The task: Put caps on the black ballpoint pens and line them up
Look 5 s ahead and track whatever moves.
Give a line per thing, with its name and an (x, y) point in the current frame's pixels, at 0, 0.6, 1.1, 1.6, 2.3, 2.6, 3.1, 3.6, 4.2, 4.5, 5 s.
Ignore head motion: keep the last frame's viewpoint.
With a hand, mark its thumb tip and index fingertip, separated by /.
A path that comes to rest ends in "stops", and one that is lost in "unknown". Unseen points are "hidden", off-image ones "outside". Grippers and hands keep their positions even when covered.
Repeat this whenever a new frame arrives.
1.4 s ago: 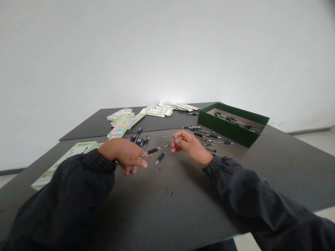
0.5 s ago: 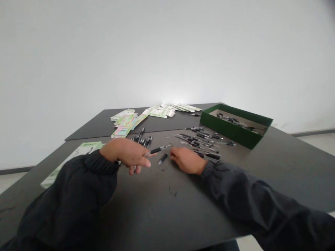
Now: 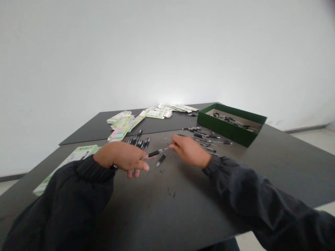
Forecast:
black ballpoint pen: (153, 154) (152, 153) (152, 152) (153, 153) (152, 155) (154, 153) (152, 155) (150, 152) (151, 160) stops
small clear pen cap: hidden hidden (172, 149) (178, 134) (176, 138) (176, 140) (175, 144) (181, 143) hidden hidden hidden
left hand: (150, 166)/(145, 173) (150, 168)/(138, 178) (149, 167)/(137, 177) (150, 172)/(136, 180) (149, 171)/(136, 182) (149, 169)/(136, 181) (148, 170)/(135, 181) (146, 166)/(141, 173) (145, 174)/(145, 176) (145, 175)/(145, 178) (146, 175)/(136, 186)
right hand: (172, 146)/(174, 147) (168, 152)/(174, 151) (173, 144)/(175, 153) (175, 142)/(175, 145) (170, 153)/(172, 150) (171, 155)/(173, 152) (174, 148)/(174, 144) (181, 148)/(180, 146) (173, 145)/(175, 148) (179, 157)/(180, 150) (172, 150)/(171, 147)

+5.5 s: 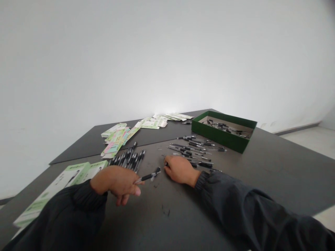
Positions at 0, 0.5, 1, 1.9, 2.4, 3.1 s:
black ballpoint pen: (146, 178) (142, 172) (140, 169) (142, 169) (144, 172) (144, 172)
left hand: (138, 193)/(131, 204) (136, 185)/(125, 195) (135, 182)/(130, 185) (136, 183)/(134, 186) (136, 185)/(130, 194) (137, 185)/(130, 196)
right hand: (166, 167)/(167, 165) (164, 169)/(166, 161) (166, 167)/(166, 161) (213, 139)/(212, 140) (203, 138)/(203, 139) (192, 143)/(192, 138)

